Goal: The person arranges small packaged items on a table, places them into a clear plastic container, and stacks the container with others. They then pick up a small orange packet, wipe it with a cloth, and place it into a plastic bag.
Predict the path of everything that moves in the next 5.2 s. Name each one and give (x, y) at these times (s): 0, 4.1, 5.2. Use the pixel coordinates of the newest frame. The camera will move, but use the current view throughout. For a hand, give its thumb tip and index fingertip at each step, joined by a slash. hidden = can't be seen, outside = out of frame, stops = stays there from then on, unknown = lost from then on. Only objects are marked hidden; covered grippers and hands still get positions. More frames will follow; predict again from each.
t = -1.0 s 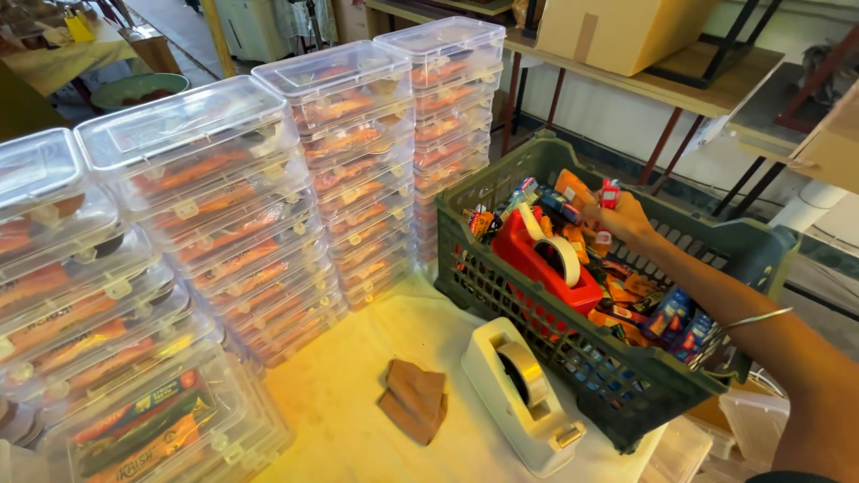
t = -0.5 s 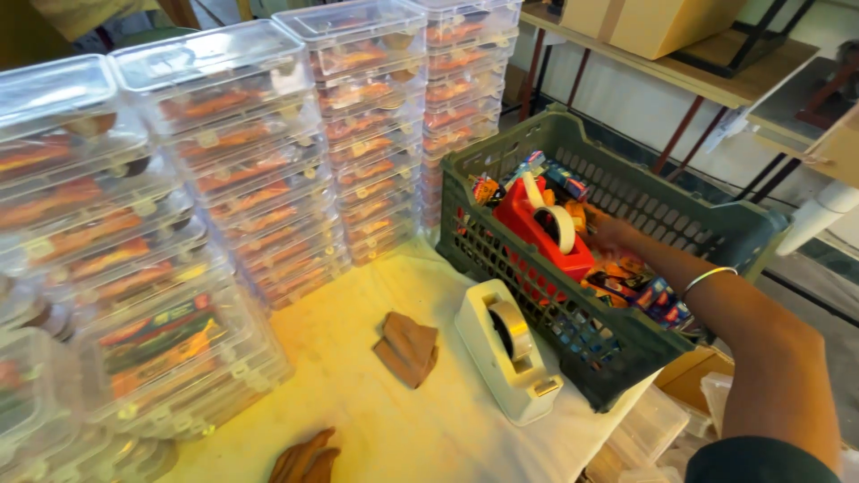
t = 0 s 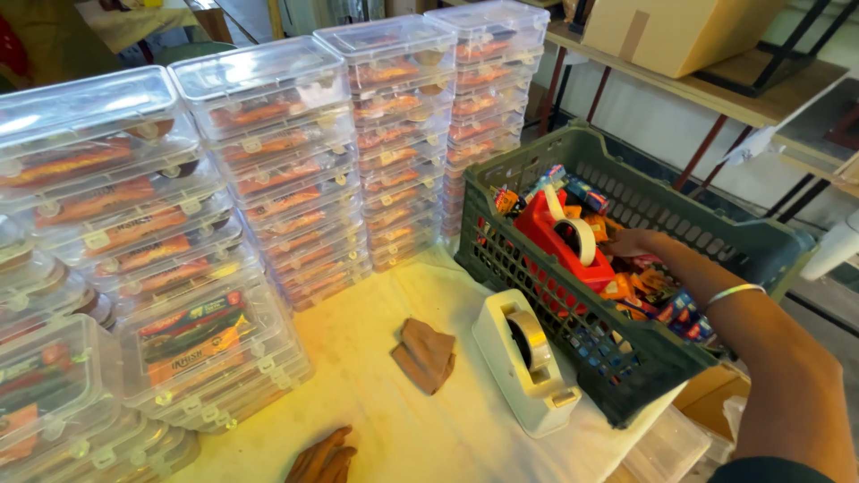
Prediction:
left hand: (343, 459)/(348, 453) (275, 441)/(281, 436) (240, 452)/(250, 452)
right hand: (603, 257)/(615, 263) (482, 453)/(456, 421) outside

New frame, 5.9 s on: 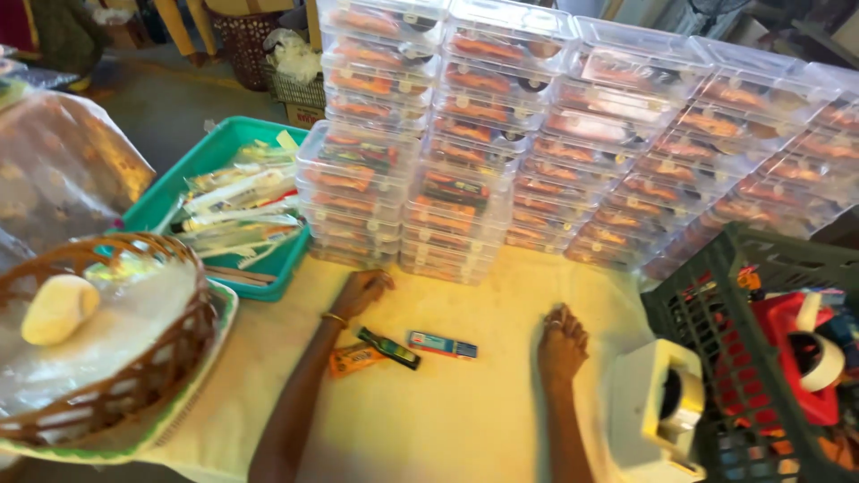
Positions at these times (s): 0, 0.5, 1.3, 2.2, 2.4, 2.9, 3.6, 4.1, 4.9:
brown cloth: (560, 319) (558, 332) (408, 373) (414, 351) (429, 338) (422, 325) (421, 336) (433, 335) (405, 358)
dark green bottle-shaped packet: (389, 347) (401, 359) (453, 344) (402, 336) (402, 328) (404, 322) (402, 334) (403, 335) (385, 334)
left hand: (387, 279)/(387, 289) (387, 363)/(397, 337) (417, 334)/(419, 317) (406, 323)/(413, 315) (392, 311)/(401, 301) (416, 306)/(419, 298) (411, 324)/(409, 319) (402, 319)/(397, 316) (375, 296)/(386, 300)
right hand: (548, 321)/(559, 311) (558, 320)/(565, 304) (400, 375)/(400, 346) (421, 348)/(424, 319) (430, 338)/(441, 312) (415, 331)/(439, 314) (437, 337)/(439, 319) (445, 336)/(447, 319) (399, 346)/(415, 334)

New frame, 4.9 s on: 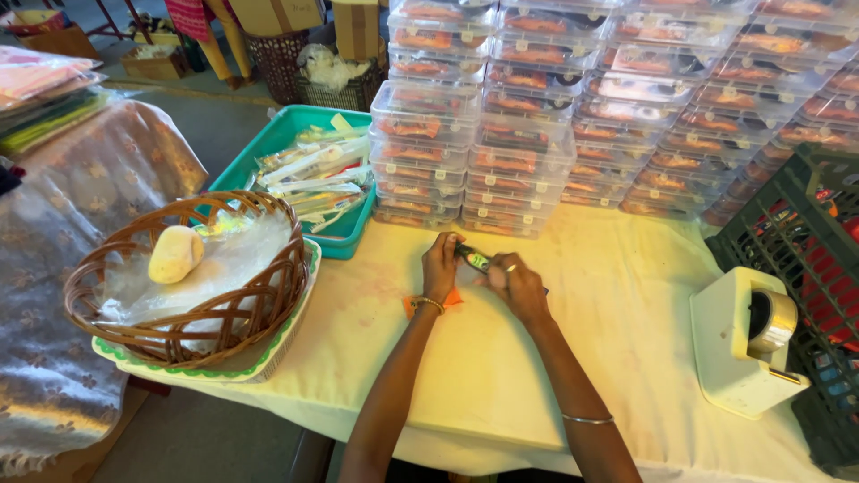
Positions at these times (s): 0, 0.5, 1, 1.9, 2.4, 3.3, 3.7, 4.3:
brown cloth: (498, 275) (538, 253) (527, 260) (483, 267) (519, 301) (511, 271) stops
dark green bottle-shaped packet: (474, 258) (507, 255) (503, 261) (471, 259) (494, 265) (499, 257) stops
left hand: (453, 233)/(462, 240) (489, 247)/(494, 251) (490, 249)/(496, 247) (470, 243)/(472, 242) (495, 259)/(493, 249) (498, 261)/(496, 247) (491, 253)/(486, 250) (500, 266)/(504, 251)
right hand: (484, 274)/(499, 260) (530, 249)/(543, 238) (525, 250)/(527, 250) (468, 279)/(488, 250) (487, 287)/(493, 277) (506, 273)/(512, 254) (512, 273)/(514, 248) (504, 276)/(511, 249)

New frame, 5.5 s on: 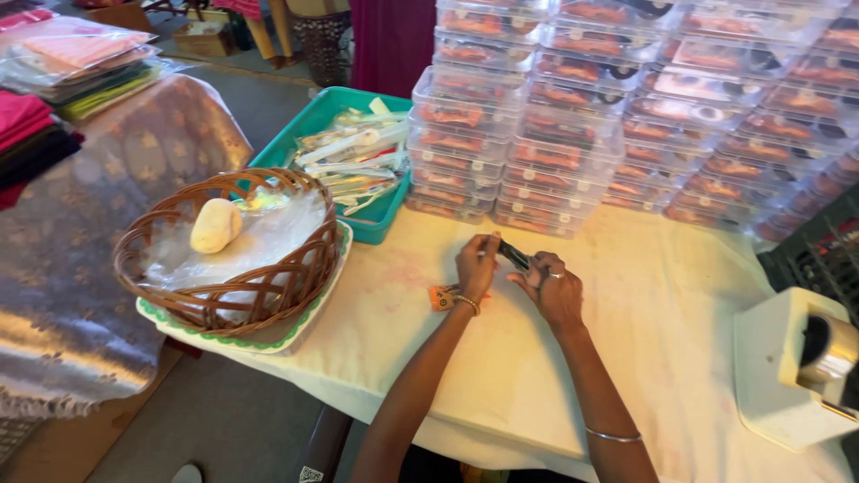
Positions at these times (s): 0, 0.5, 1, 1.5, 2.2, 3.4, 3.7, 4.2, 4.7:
brown cloth: (534, 275) (545, 270) (548, 245) (542, 251) (533, 262) (528, 252) stops
dark green bottle-shaped packet: (513, 254) (520, 238) (491, 232) (505, 258) (501, 241) (499, 248) (496, 238) (497, 235) (493, 242)
left hand: (498, 234)/(497, 239) (519, 248)/(517, 238) (487, 237)/(491, 228) (503, 243)/(513, 250) (495, 235)/(488, 212) (502, 240)/(489, 222) (507, 243)/(493, 213) (506, 239)/(496, 216) (503, 243)/(493, 223)
right hand: (509, 275)/(539, 262) (530, 253)/(544, 253) (554, 246)/(559, 236) (521, 260)/(525, 233) (534, 260)/(543, 244) (536, 267)/(528, 247) (527, 264)/(533, 244) (526, 269)/(537, 246) (525, 268)/(529, 247)

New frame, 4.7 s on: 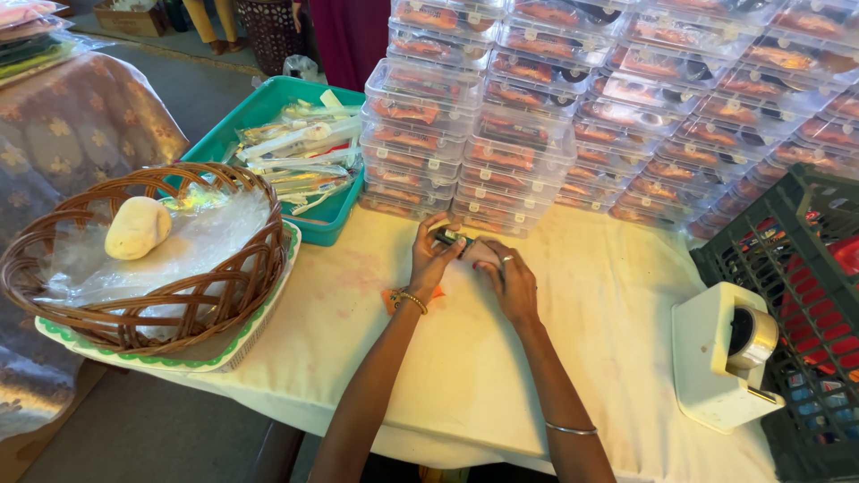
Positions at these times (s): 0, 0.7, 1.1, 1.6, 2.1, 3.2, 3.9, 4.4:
brown cloth: (482, 254) (487, 251) (481, 256) (490, 259) (488, 265) (530, 241) (524, 245) (483, 255)
dark green bottle-shaped packet: (451, 239) (459, 237) (448, 246) (459, 237) (459, 253) (506, 278) (503, 271) (448, 249)
left hand: (461, 240)/(451, 220) (460, 242)/(448, 221) (460, 240)/(451, 221) (463, 242)/(442, 226) (456, 236)/(452, 232) (507, 288)/(520, 257) (510, 283)/(510, 251) (459, 233)/(438, 227)
right hand: (482, 265)/(486, 244) (493, 261)/(494, 238) (486, 264)/(484, 246) (495, 255)/(500, 241) (497, 257)/(494, 245) (539, 247)/(536, 229) (528, 248)/(533, 224) (483, 259)/(488, 251)

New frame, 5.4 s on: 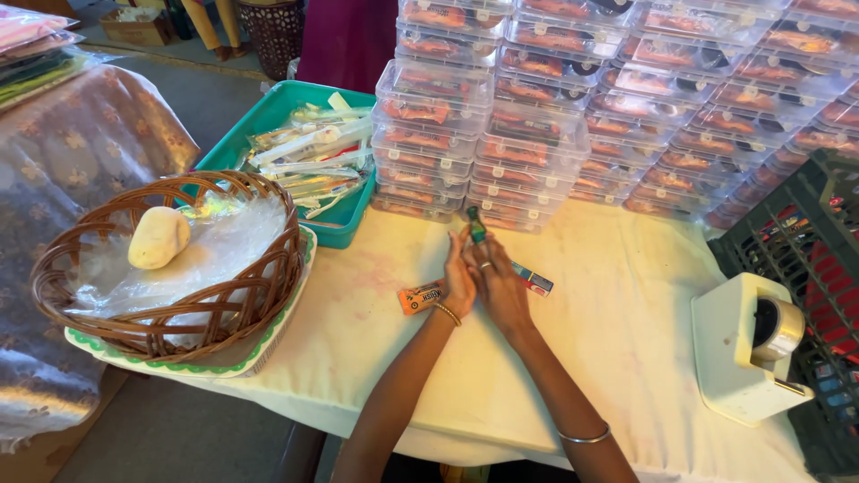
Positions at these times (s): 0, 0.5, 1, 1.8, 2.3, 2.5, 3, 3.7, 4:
brown cloth: (504, 258) (514, 262) hidden hidden (518, 241) (523, 236) (522, 243) (519, 251) (518, 255)
dark green bottle-shaped packet: (476, 229) (503, 269) (488, 222) (479, 229) (497, 272) (503, 261) (466, 233) (507, 250) (508, 268)
left hand: (449, 232)/(477, 222) (485, 245)/(514, 251) (447, 233)/(490, 225) (479, 250)/(472, 229) (492, 252)/(505, 247) (497, 252)/(510, 241) (453, 232)/(463, 213) (510, 271)/(497, 233) (512, 262)/(500, 232)
right hand: (474, 268)/(477, 244) (510, 250)/(512, 229) (489, 261)/(488, 238) (488, 259)/(487, 232) (523, 245)/(531, 215) (523, 249)/(536, 225) (468, 268)/(472, 236) (509, 257)/(514, 235) (534, 241)/(523, 240)

